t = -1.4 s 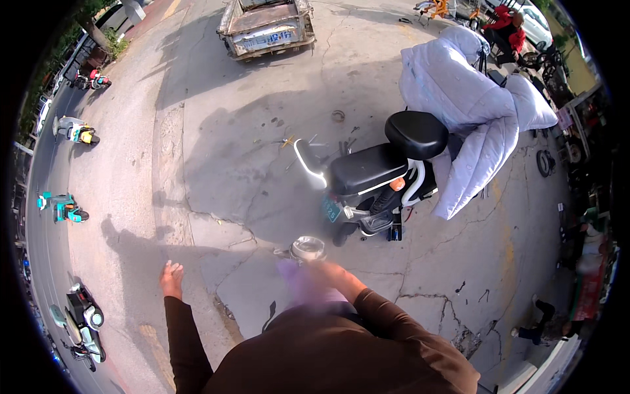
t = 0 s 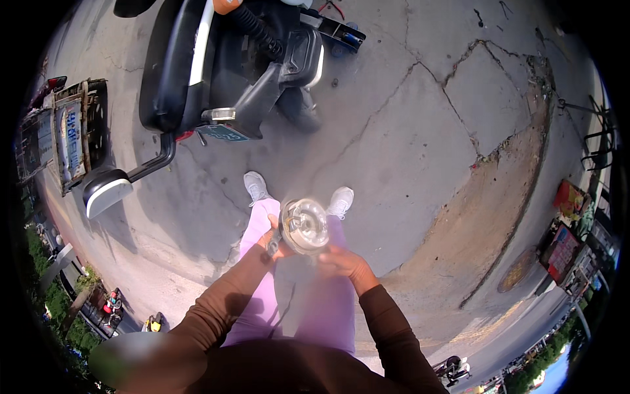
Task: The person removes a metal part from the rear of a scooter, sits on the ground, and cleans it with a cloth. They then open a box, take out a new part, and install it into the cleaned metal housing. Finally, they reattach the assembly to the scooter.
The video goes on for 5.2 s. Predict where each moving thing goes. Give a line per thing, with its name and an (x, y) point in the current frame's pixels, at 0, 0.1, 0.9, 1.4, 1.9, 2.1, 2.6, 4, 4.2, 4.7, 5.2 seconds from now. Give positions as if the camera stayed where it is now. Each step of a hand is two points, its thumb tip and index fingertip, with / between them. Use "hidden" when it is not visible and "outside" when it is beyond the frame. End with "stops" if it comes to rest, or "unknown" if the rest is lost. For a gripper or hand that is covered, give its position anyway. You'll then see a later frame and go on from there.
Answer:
round metal drum brake housing: (304, 226) (302, 211) (286, 140) (289, 142) (281, 140) (281, 140) (281, 139) (262, 136) (259, 133) (262, 147) (264, 129)
small dark rag: hidden hidden (341, 148) (282, 206) hidden hidden hidden hidden hidden hidden hidden
left hand: (270, 214)/(309, 211) (271, 203)/(305, 201) (284, 154)/(290, 133) (284, 147)/(293, 126) (262, 141)/(264, 145) (260, 139)/(267, 142) (216, 92)/(219, 91) (249, 131)/(266, 131) (244, 124)/(256, 126) (252, 133)/(268, 134) (227, 99)/(238, 93)
right hand: (320, 253)/(316, 247) (316, 243)/(308, 236) (341, 150)/(343, 148) (288, 210)/(287, 208) (280, 177)/(278, 174) (263, 149)/(262, 146) (279, 151)/(278, 148) (262, 143)/(263, 136) (256, 143)/(255, 136) (297, 139)/(288, 130) (297, 122)/(311, 91)

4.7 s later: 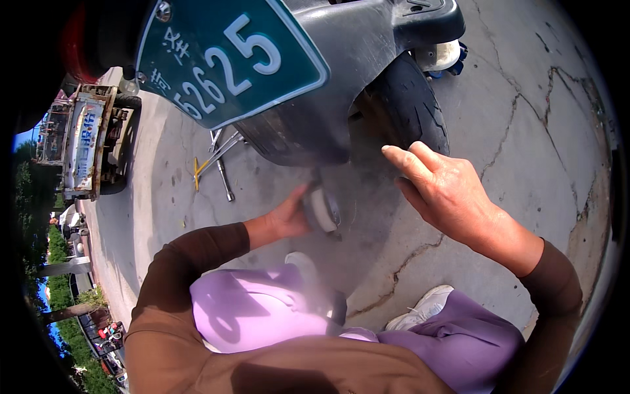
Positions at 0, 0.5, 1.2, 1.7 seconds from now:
round metal drum brake housing: (323, 209) (330, 174) (338, 130) (335, 125)
left hand: (306, 181)/(333, 190) (266, 114)/(286, 114) (306, 119)/(339, 109) (308, 100)/(346, 115)
right hand: (413, 183)/(398, 157) (404, 155)/(431, 89) (414, 154)/(440, 92) (413, 154)/(437, 90)

